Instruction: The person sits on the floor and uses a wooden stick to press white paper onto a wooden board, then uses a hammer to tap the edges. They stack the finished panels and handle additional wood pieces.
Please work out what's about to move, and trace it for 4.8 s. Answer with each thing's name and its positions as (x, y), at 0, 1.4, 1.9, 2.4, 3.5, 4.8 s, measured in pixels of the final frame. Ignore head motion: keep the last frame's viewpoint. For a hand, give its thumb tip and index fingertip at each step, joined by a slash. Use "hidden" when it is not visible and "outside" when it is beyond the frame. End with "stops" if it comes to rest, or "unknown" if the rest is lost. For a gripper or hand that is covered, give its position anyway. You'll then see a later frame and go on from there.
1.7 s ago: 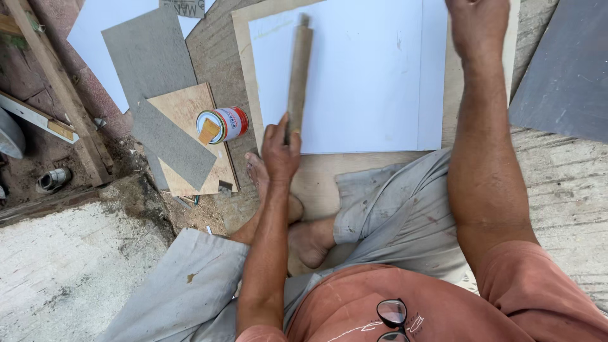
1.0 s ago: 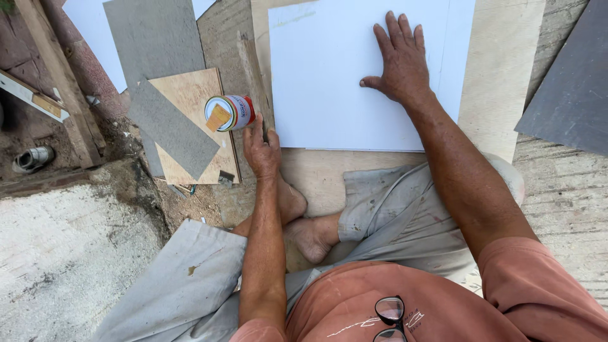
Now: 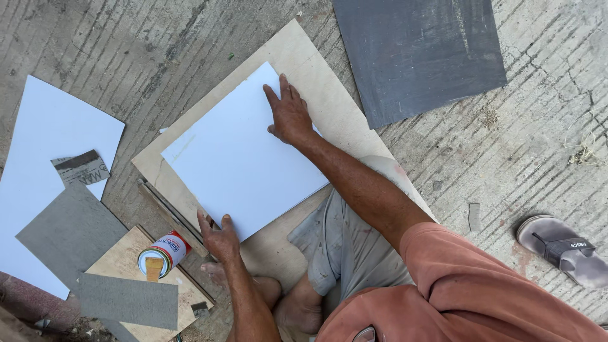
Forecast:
white laminated panel: (243, 154) (151, 66) stops
square plywood piece: hidden hidden hidden hidden (246, 209) (261, 177)
left hand: (227, 219)/(198, 214) (232, 163)/(209, 159) (260, 4)/outside outside (127, 213)/(86, 205) (238, 242)/(222, 241)

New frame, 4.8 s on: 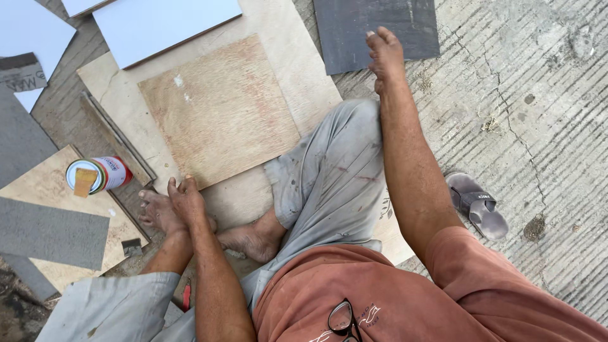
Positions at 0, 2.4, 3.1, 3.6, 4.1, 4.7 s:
square plywood piece: (219, 112) (214, 168) (214, 168) (214, 168) hidden hidden
white sheet with dark gray back: (375, 24) (189, 106) (252, 120) (256, 125) stops
left hand: (185, 176)/(168, 177) (79, 155)/(87, 149) (176, 146)/(164, 138) (184, 145)/(167, 136) (179, 148)/(165, 138) (177, 146)/(165, 138)

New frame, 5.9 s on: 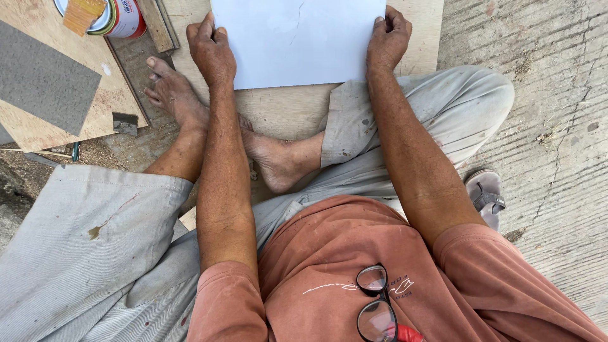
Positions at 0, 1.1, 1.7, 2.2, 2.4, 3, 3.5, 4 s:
white sheet with dark gray back: (299, 34) (295, 45) (298, 40) (300, 39) (300, 36) outside outside outside
left hand: (221, 19)/(207, 1) (227, 28)/(206, 5) (235, 35)/(209, 6) (251, 59)/(223, 18) (261, 92)/(239, 38) outside outside outside
right hand: (381, 9)/outside (360, 27)/outside (336, 82)/(337, 31) (331, 71)/(323, 45) (327, 68)/(319, 43) outside outside outside

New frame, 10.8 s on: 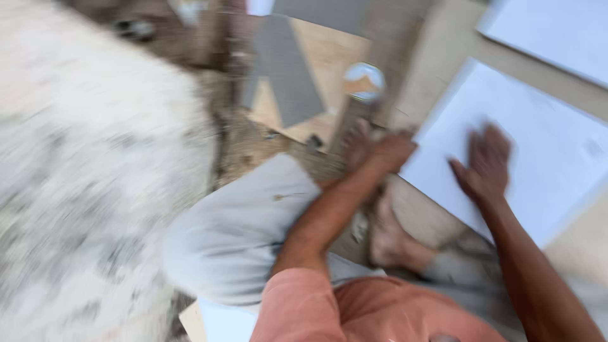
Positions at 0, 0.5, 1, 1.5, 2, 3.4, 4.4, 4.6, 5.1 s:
hammer with wooden handle: hidden outside (113, 85) (341, 69) (421, 96) (471, 108) (540, 122) (539, 126) (536, 138)
right hand: (448, 157)/(475, 129) (455, 177)/(487, 152) (455, 190)/(489, 158) (487, 175)/(537, 139) (499, 176)/(565, 135) (497, 178)/(562, 136) (496, 171)/(580, 160) (496, 170)/(580, 160) (506, 178)/(593, 190)

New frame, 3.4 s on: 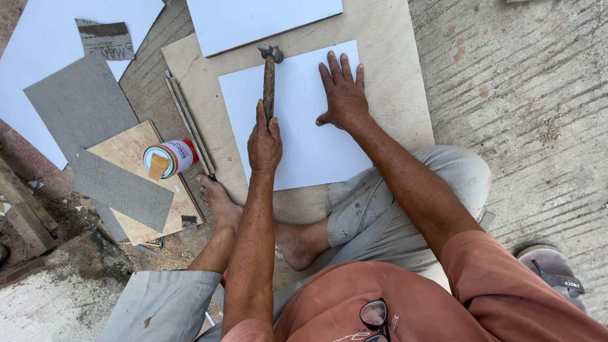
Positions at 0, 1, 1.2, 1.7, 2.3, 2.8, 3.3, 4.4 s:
hammer with wooden handle: (269, 90) (311, 64) (314, 66) (320, 75) (320, 111) (326, 129) (334, 149) (334, 158)
left hand: (276, 119)/(258, 102) (312, 100)/(301, 75) (313, 99)/(304, 73) (317, 113)/(309, 87) (319, 140)/(313, 116) (319, 163)/(317, 138) (322, 182)/(323, 158) (322, 191)/(324, 167)
right hand: (319, 129)/(323, 66) (313, 125)/(344, 74) (313, 124)/(344, 74) (323, 124)/(372, 85) (334, 134)/(385, 100) (363, 138)/(396, 103) (378, 109)/(400, 84) (355, 114)/(374, 63)

